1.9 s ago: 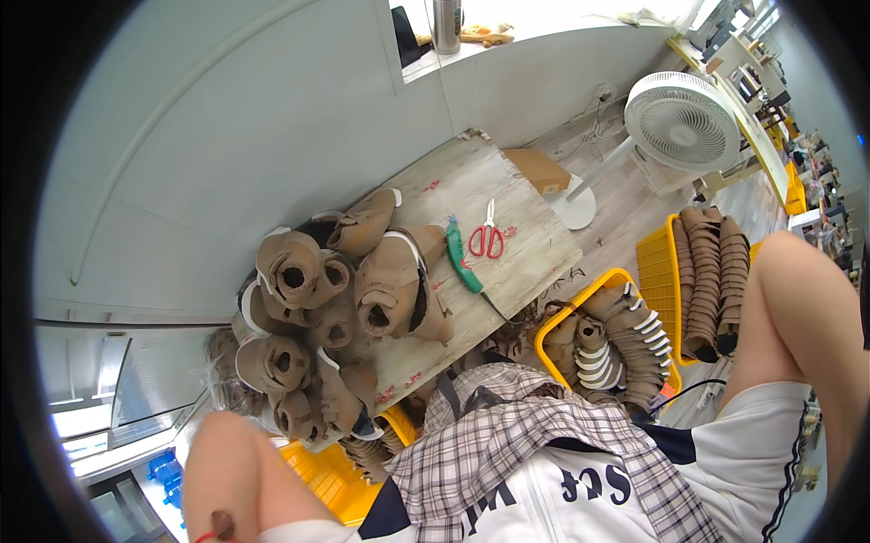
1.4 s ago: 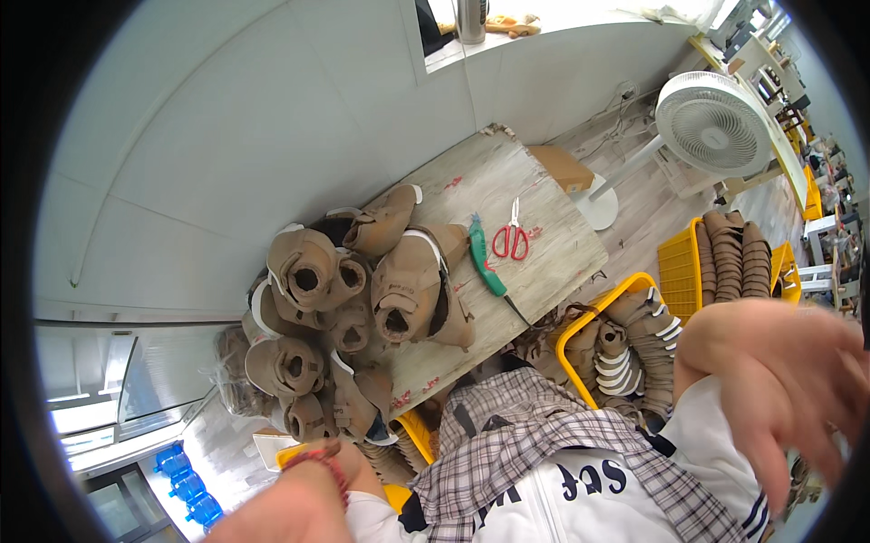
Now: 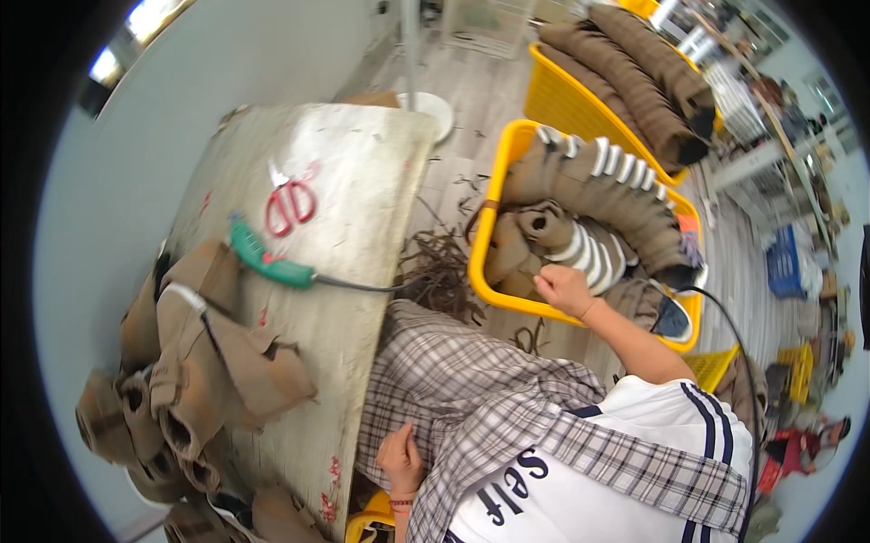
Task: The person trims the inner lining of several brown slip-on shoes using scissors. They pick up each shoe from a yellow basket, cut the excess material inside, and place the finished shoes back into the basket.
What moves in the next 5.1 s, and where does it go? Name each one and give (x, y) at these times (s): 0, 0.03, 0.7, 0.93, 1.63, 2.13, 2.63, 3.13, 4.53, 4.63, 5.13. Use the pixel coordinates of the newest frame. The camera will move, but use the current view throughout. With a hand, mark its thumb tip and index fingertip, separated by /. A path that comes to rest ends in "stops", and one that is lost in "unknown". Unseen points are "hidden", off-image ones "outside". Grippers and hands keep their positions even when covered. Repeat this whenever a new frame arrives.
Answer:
purple and orange glove: (689, 235) (689, 235) (689, 235) (689, 235) (690, 276) (617, 396) (411, 483) hidden hidden hidden hidden
left hand: (409, 432)/(410, 423) (411, 430)/(412, 422) (437, 419)/(441, 412) (432, 421)/(437, 414) (426, 425)/(430, 416) (424, 436)/(428, 424) (427, 450)/(428, 442) (438, 491)/(436, 474) (464, 525)/(464, 506) (465, 524)/(466, 505) (479, 527)/(480, 507)
right hand: (536, 279)/(544, 281) (554, 276)/(562, 278) (659, 390)/(662, 387) (678, 302)/(682, 290) (703, 285)/(705, 282) (661, 385)/(655, 383) (524, 413)/(520, 403) (578, 407)/(581, 399) (419, 440)/(405, 403) (332, 442)/(316, 387) (362, 314)/(323, 268)

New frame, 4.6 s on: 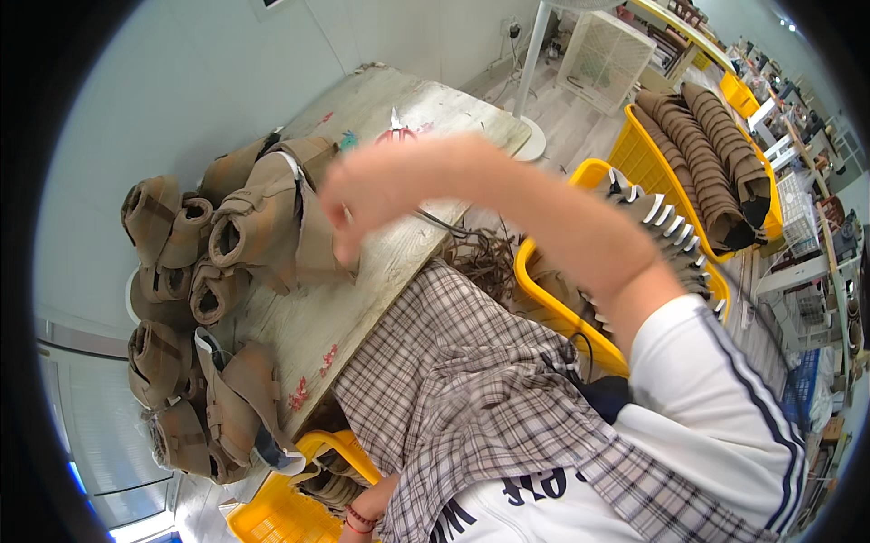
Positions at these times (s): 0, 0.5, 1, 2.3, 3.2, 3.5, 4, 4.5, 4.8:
purple and orange glove: hidden hidden (382, 513) (370, 259) (374, 291) (389, 297) (390, 267) (391, 239) (364, 222)
left hand: (414, 486)/(424, 470) (427, 495)/(437, 478) (416, 494)/(421, 489) (358, 295)/(363, 279) (366, 283)/(368, 276) (402, 295)/(388, 281) (393, 263)/(391, 264) (387, 237)/(388, 238) (418, 255)/(414, 254)
right hand: (351, 263)/(362, 225) (432, 173)/(417, 141) (591, 342)/(587, 324) (369, 234)/(374, 230) (409, 308)/(399, 306) (402, 287)/(397, 286) (400, 276)/(395, 265) (403, 249)/(404, 242) (398, 220)/(379, 212)

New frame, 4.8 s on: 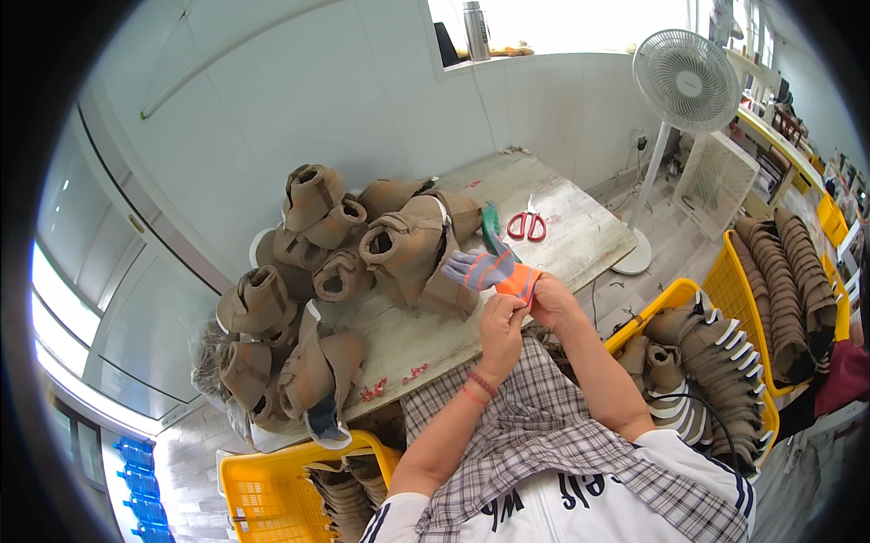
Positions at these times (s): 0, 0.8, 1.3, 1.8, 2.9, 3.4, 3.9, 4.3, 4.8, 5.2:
red-handled scissors: (527, 221) (527, 221) (527, 221) (527, 221) (527, 221) (527, 221) (529, 220) (551, 227) (544, 243) (449, 412)
purple and orange glove: (492, 271) (490, 275) (511, 261) (519, 256) (534, 272) hidden hidden hidden hidden hidden
brown fur-lined shoe upper: (406, 247) (406, 247) (406, 247) (406, 247) (406, 247) (406, 247) (354, 246) (361, 334) (430, 440) (431, 442)
left hand: (524, 309)/(522, 306) (513, 302)/(505, 305) (540, 314)/(537, 312) (559, 315)/(559, 318) (542, 335)/(549, 329) (400, 300)/(383, 280) (343, 262)/(334, 264) (302, 382)/(309, 369) (357, 456)/(370, 449) (370, 464)/(384, 458)
right hand: (517, 279)/(505, 269) (504, 264)/(488, 259) (507, 234)/(486, 224) (528, 219)/(496, 223) (518, 251)/(520, 225) (515, 264)/(512, 236) (528, 223)/(540, 219) (552, 227)/(563, 224) (539, 246)/(546, 239) (469, 418)/(459, 397)

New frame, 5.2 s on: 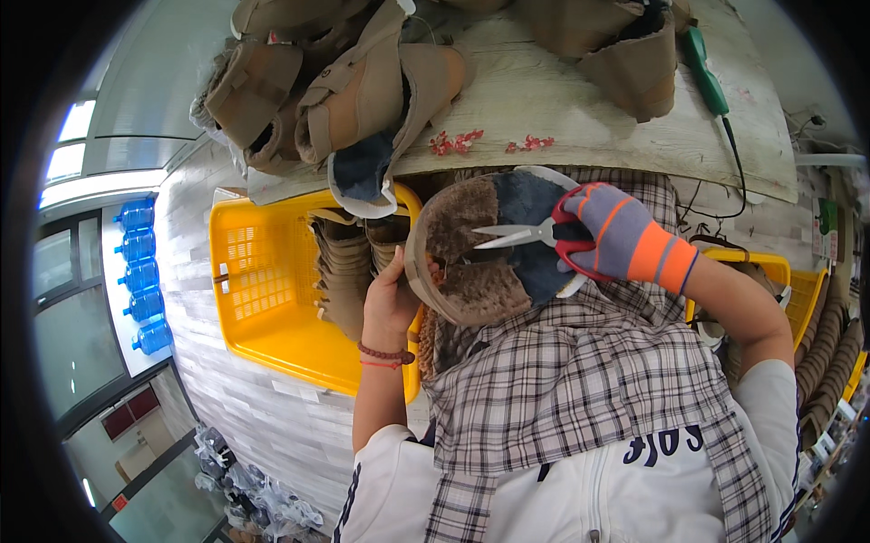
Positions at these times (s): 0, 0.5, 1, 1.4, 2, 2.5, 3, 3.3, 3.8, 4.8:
red-handled scissors: (551, 233) (544, 276) (534, 277) (579, 230) (733, 209) (747, 149) (691, 106) (739, 135) (539, 264) (561, 230)
brown fur-lined shoe upper: (489, 247) (500, 260) (501, 259) (496, 256) (583, 212) (713, 149) (651, 87) stops
brown fur-lined shoe upper: (639, 71) (639, 71) (639, 71) (639, 71) (639, 71) (633, 73) (529, 245) (525, 256) (510, 263) (512, 256)
left hand: (396, 254)/(418, 248) (404, 267)/(427, 256) (407, 266)/(427, 253) (407, 266)/(424, 251) (458, 195)/(463, 184) (628, 82)/(599, 69) (437, 312)/(446, 287) (437, 311)/(458, 284) (445, 323)/(463, 303) (454, 314)/(473, 283)
right hand: (571, 256)/(573, 219) (561, 291)/(569, 265) (553, 294)/(561, 268) (576, 270)/(589, 235) (631, 222)/(640, 179) (720, 153)/(734, 139) (656, 100)/(664, 84) (717, 119)/(723, 111) (559, 270)/(564, 261) (564, 247)/(570, 223)

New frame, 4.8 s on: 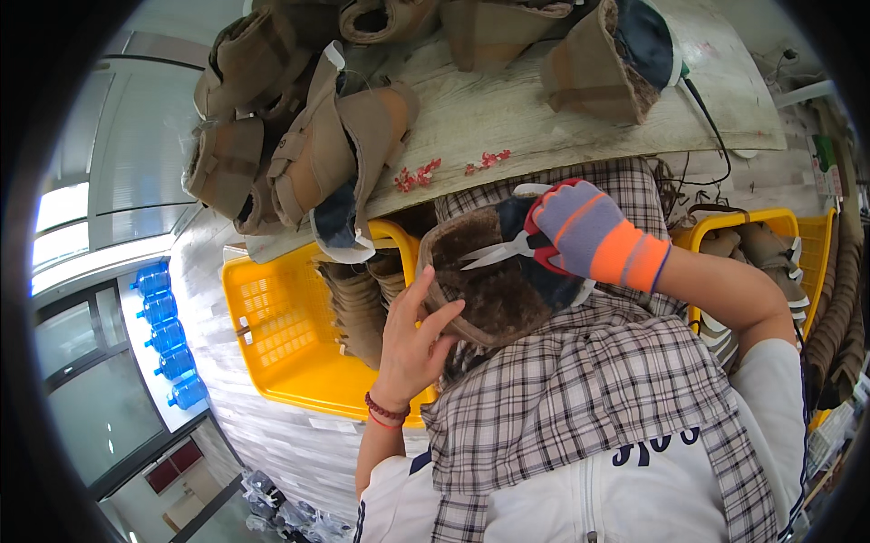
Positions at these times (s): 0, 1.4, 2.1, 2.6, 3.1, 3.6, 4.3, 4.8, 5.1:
red-handled scissors: (523, 244) (636, 247) (654, 72) (648, 95) (701, 166) (672, 300) (693, 315) (703, 312) (702, 318)
brown fur-lined shoe upper: (496, 271) (553, 182) (585, 81) (593, 73) (596, 82) stops
left hand: (449, 338)/(458, 307) (454, 233)/(437, 188) (520, 82)/(527, 77) (642, 339)/(644, 327) (535, 351)/(549, 322) (459, 356)/(461, 333) (457, 341)/(458, 324) stops
right hand: (544, 254)/(544, 230) (602, 249)/(621, 210) (612, 77)/(619, 75) (634, 72)/(629, 76) (695, 197)/(695, 194) (666, 329)/(674, 306) (690, 342)/(692, 332) (700, 343)/(698, 321) (704, 345)/(707, 322)

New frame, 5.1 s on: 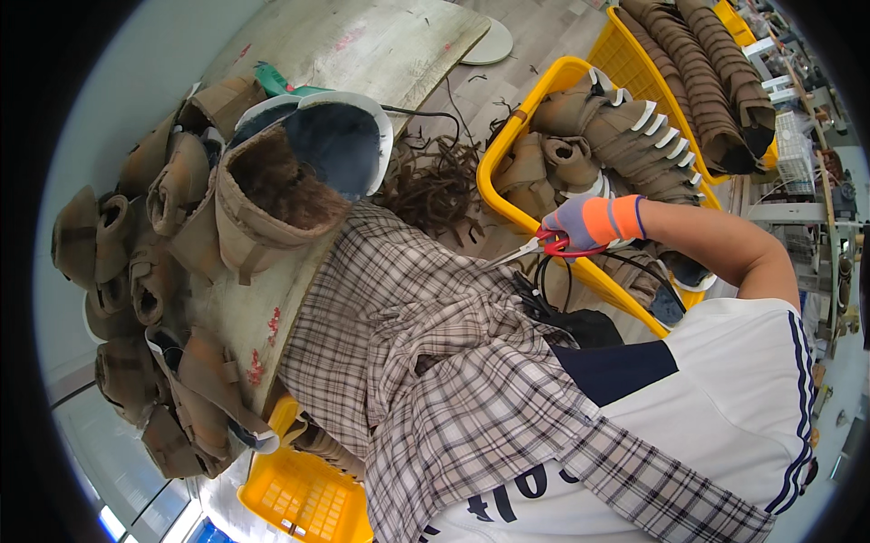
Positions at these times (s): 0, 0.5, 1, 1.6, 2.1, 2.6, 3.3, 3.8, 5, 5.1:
red-handled scissors: (542, 243) (517, 248) (494, 223) (261, 280) (230, 254) (248, 339) (332, 349) (367, 387) (337, 365) (336, 367)
brown fur-lined shoe upper: (212, 376) (212, 376) (212, 376) (225, 331) (276, 313) (338, 361) (375, 385) (368, 385) stops
brown strapped shoe upper: (197, 410) (197, 410) (197, 410) (186, 350) (189, 380) stops
left hand: (376, 434)/(373, 424) (374, 423)/(372, 413) (376, 430)/(376, 420) (258, 365)/(250, 355) (206, 384)/(203, 375) (299, 405)/(307, 383) (357, 431)/(356, 421) stops
right hand: (565, 261)/(553, 239) (531, 252)/(522, 241) (505, 233)/(504, 222) (271, 318)/(269, 283) (247, 269)/(236, 251) (279, 356)/(265, 336) (345, 357)/(332, 334) (379, 374)/(366, 363) (353, 360)/(340, 345) (350, 360)/(337, 346)

